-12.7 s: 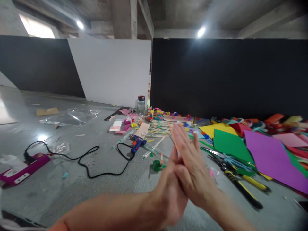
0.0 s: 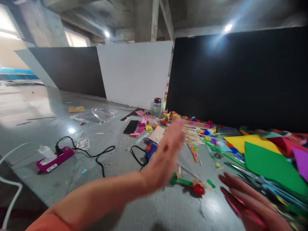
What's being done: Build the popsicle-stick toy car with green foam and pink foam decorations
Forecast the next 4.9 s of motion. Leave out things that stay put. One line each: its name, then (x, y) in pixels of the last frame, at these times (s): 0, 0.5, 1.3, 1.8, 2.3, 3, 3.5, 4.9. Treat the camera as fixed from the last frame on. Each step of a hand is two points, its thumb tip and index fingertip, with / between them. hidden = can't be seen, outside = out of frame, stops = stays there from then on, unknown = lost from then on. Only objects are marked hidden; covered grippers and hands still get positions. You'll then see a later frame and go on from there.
small pink clay piece: hidden hidden (214, 212) (222, 227) outside outside (251, 230) (276, 216)
left hand: (177, 129)/(179, 118) (173, 136)/(198, 120) (184, 166)/(211, 136) (217, 230)/(216, 143) (197, 210)/(215, 143) unknown

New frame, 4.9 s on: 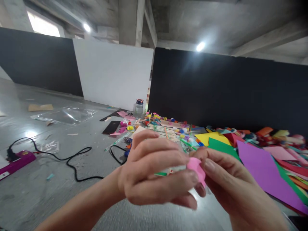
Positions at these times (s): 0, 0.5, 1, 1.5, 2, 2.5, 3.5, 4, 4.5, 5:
small pink clay piece: (196, 170) (188, 159) (186, 159) (183, 154) (182, 165) (178, 167) (173, 170) (173, 169) (173, 169) (170, 168)
left hand: (198, 201)/(186, 183) (193, 163)/(187, 161) (192, 160)/(186, 162) (188, 157)/(184, 156) (182, 156)/(177, 148) (176, 173)/(172, 166) (170, 168)/(169, 165) (173, 164)/(170, 167) (172, 163)/(170, 167) (170, 159)/(169, 164)
right hand: (197, 157)/(198, 179) (194, 156)/(187, 165) (190, 156)/(186, 163) (183, 161)/(180, 149) (182, 167)/(182, 164) (178, 168)/(177, 164) (174, 170)/(172, 166) (174, 170)/(171, 166) (177, 169)/(170, 163) (176, 172)/(170, 167)

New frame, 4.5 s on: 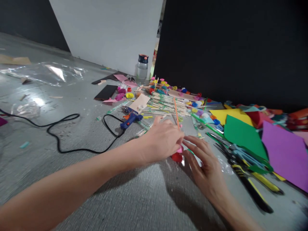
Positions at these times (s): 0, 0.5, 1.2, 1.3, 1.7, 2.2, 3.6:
clear bag of pink clay: (214, 172) (214, 172) (214, 172) (214, 172) (214, 172) (214, 172) (184, 208)
left hand: (181, 143)/(177, 147) (179, 138)/(176, 144) (181, 125)/(177, 132) (187, 117)/(179, 127) outside outside/(184, 223) outside/(192, 225)
right hand: (187, 151)/(179, 143) (185, 154)/(177, 148) (198, 148)/(194, 140) (208, 144)/(203, 147) (238, 139)/(231, 149) (186, 204)/(185, 218) (214, 206)/(213, 218)

